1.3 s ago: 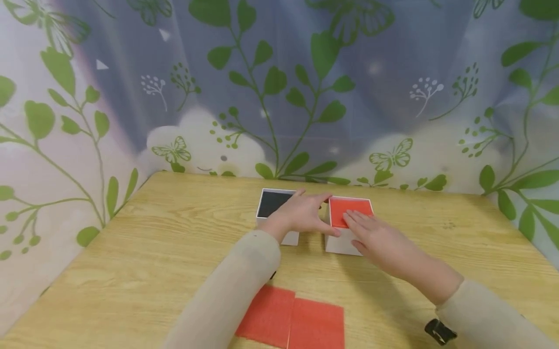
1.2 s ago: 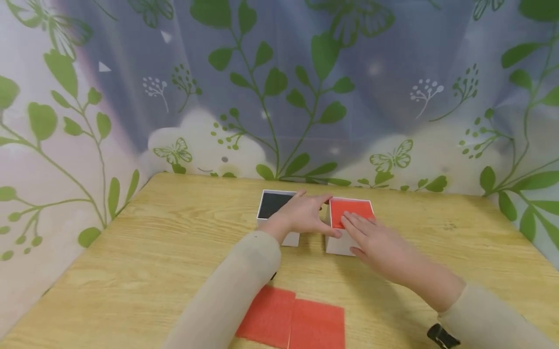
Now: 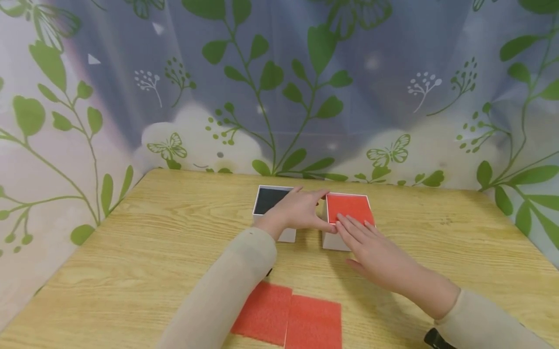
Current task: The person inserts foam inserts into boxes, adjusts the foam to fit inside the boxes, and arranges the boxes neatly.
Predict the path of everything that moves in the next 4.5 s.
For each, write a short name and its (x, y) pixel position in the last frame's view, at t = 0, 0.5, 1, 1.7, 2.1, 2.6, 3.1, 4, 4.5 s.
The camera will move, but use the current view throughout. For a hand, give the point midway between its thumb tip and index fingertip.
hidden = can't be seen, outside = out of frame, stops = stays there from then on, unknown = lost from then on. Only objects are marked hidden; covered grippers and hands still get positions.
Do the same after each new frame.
right hand: (338, 241) (335, 235) (365, 228) (364, 228) (362, 224) (358, 220) (357, 220) (339, 219) (324, 218)

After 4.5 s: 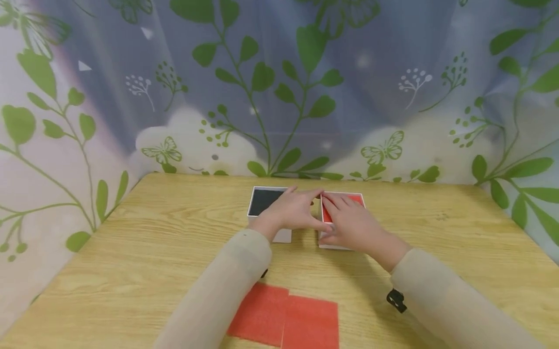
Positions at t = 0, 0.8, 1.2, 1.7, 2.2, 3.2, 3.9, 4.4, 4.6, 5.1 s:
right hand: (319, 218) (324, 226) (326, 230) (338, 228) (351, 226) (333, 255) (321, 285) (305, 309) (299, 320) (297, 324)

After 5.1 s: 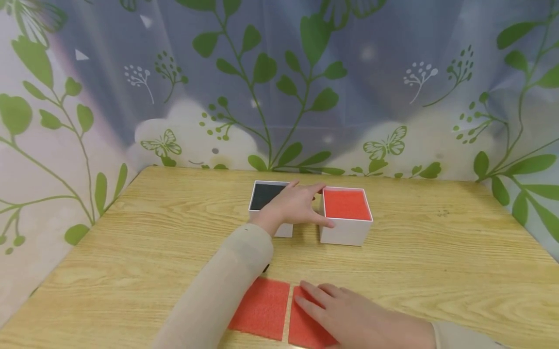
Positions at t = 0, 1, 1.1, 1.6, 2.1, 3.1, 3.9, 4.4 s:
red foam square: (316, 319) (346, 282) (348, 277) (355, 243) (351, 229) (349, 214) (348, 210) (347, 209)
right hand: (298, 319) (333, 279) (335, 275) (344, 243) (340, 231) (348, 226) (345, 221) (344, 219)

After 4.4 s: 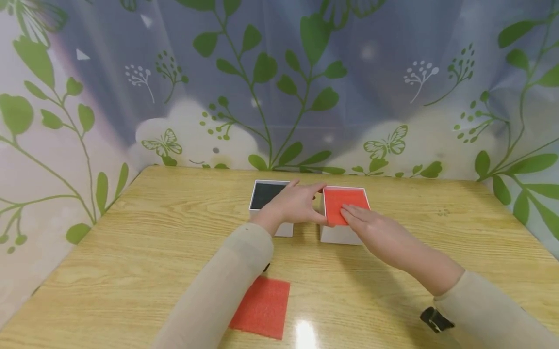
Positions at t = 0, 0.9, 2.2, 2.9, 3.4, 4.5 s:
right hand: (345, 218) (343, 216) (337, 209) (344, 216) (341, 214) (361, 220)

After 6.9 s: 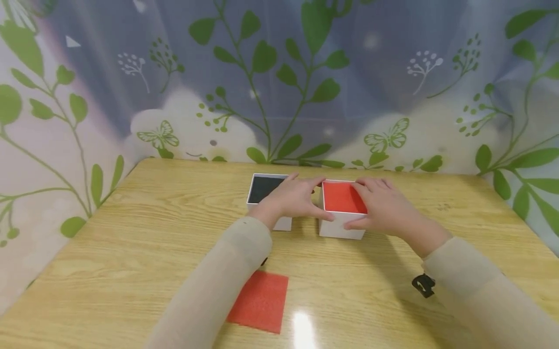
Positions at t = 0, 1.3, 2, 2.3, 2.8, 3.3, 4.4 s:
right hand: (345, 203) (339, 206) (323, 204) (323, 206) (324, 211) (324, 207) (344, 218)

